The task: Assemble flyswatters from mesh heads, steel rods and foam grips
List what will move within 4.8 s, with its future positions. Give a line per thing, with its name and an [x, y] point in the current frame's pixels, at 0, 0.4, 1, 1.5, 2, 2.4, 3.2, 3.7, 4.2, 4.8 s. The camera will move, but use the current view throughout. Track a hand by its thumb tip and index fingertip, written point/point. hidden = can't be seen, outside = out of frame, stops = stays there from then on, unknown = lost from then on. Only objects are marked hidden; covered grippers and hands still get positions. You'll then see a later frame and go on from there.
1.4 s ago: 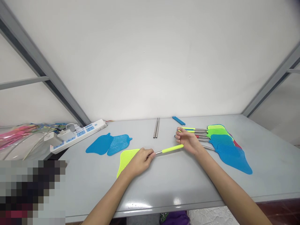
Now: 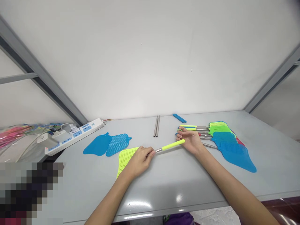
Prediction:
neon yellow flyswatter: [149, 154] [148, 152] [147, 152] [146, 152] [146, 153] [147, 154] [148, 161] [145, 163] [142, 160] [143, 149]
left hand: [155, 151]/[153, 159] [153, 151]/[152, 158] [153, 151]/[152, 158] [152, 150]/[151, 157] [152, 151]/[150, 159] [153, 152]/[152, 159] [157, 160]/[156, 166] [153, 166]/[155, 170] [153, 161]/[154, 166] [153, 153]/[158, 148]
right hand: [183, 134]/[182, 129] [181, 135]/[181, 129] [183, 128]/[180, 129] [183, 127]/[180, 128] [181, 129]/[177, 131] [178, 131]/[173, 133] [170, 143]/[164, 141] [166, 149]/[162, 151] [164, 149]/[159, 149] [163, 152]/[156, 151]

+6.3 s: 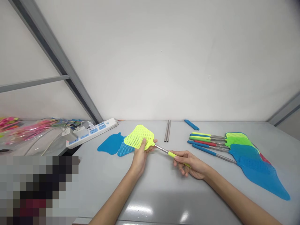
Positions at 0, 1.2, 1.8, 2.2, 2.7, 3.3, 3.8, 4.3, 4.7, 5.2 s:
neon yellow flyswatter: [157, 146] [156, 148] [155, 145] [155, 147] [156, 148] [156, 148] [155, 148] [155, 148] [155, 148] [161, 153]
left hand: [148, 140]/[150, 136] [149, 141]/[152, 141] [153, 141]/[159, 142] [158, 144]/[161, 143] [158, 144]/[161, 148] [157, 145]/[161, 147] [153, 143]/[161, 146] [153, 142]/[161, 145] [155, 142]/[163, 145] [160, 146]/[169, 149]
right hand: [176, 159]/[168, 152] [174, 159]/[167, 153] [174, 155]/[169, 158] [175, 159]/[168, 159] [175, 163]/[168, 160] [174, 162]/[165, 154] [173, 159]/[166, 159] [174, 158]/[166, 159] [174, 157]/[169, 160] [173, 161]/[169, 169]

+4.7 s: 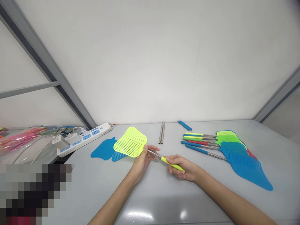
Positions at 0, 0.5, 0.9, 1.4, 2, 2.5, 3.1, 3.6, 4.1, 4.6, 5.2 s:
neon yellow flyswatter: [148, 151] [154, 156] [201, 126] [219, 138] [189, 154] [179, 159] [182, 161] [182, 163] [183, 163] [179, 157] [242, 154]
left hand: [148, 145]/[156, 148] [153, 149]/[163, 151] [153, 149]/[159, 149] [155, 151]/[160, 152] [176, 187]/[177, 194] [172, 190]/[177, 211] [173, 186]/[180, 209] [172, 184]/[178, 206] [176, 183]/[179, 204] [168, 177]/[174, 192] [171, 179]/[171, 187]
right hand: [167, 159]/[163, 162] [166, 162]/[162, 171] [201, 135]/[196, 136] [208, 139]/[205, 137] [190, 139]/[186, 147] [179, 141]/[177, 156] [182, 145]/[181, 159] [183, 147]/[182, 160] [183, 149]/[182, 162] [198, 154]/[190, 151] [266, 164]/[267, 162]

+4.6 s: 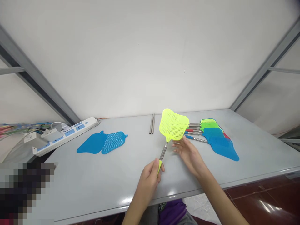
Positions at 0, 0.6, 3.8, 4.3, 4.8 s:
neon yellow flyswatter: [167, 142] [219, 136] [211, 139] stops
right hand: [184, 138]/[177, 136] [235, 141]/[236, 139] [191, 140]/[186, 141] stops

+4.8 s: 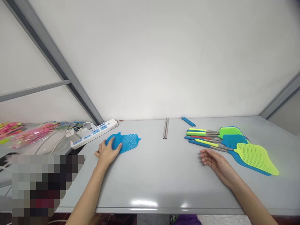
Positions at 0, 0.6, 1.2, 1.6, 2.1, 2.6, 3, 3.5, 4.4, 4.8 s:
blue mesh swatter head: [112, 142] [118, 144] [124, 140] [125, 139] [132, 151] [138, 155] [140, 157] [144, 162] [148, 167] [152, 164]
left hand: [121, 143]/[114, 138] [125, 145]/[118, 141] [125, 142]/[126, 140] [125, 143]/[125, 137] [128, 144]/[128, 144] [133, 146]/[134, 143] [135, 147]/[136, 145] [139, 150]/[141, 149] [144, 155]/[146, 153] [157, 176]/[160, 154]
right hand: [208, 150]/[202, 151] [207, 150]/[201, 151] [207, 150]/[201, 151] [207, 150]/[201, 151] [207, 150]/[201, 151] [207, 150]/[201, 151] [207, 150]/[201, 151] [207, 149]/[201, 151] [205, 150]/[200, 152] [192, 145]/[188, 151]

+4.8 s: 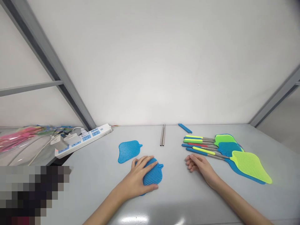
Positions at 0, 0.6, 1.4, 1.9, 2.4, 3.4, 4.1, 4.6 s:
blue mesh swatter head: [150, 175] [154, 161] [150, 157] [149, 156] [150, 156] hidden [150, 156] hidden
steel rod: [164, 135] [164, 134] [171, 134] [173, 134] [174, 133] [180, 131] [178, 134] [173, 138]
left hand: [155, 189]/[158, 164] [156, 173]/[161, 151] [154, 166]/[155, 144] stops
right hand: [191, 154]/[187, 159] [165, 140]/[163, 141] [170, 144]/[170, 143] [171, 140]/[169, 139] [172, 137]/[171, 135] [188, 128]/[186, 129] [191, 128]/[187, 131] [187, 128]/[181, 131]

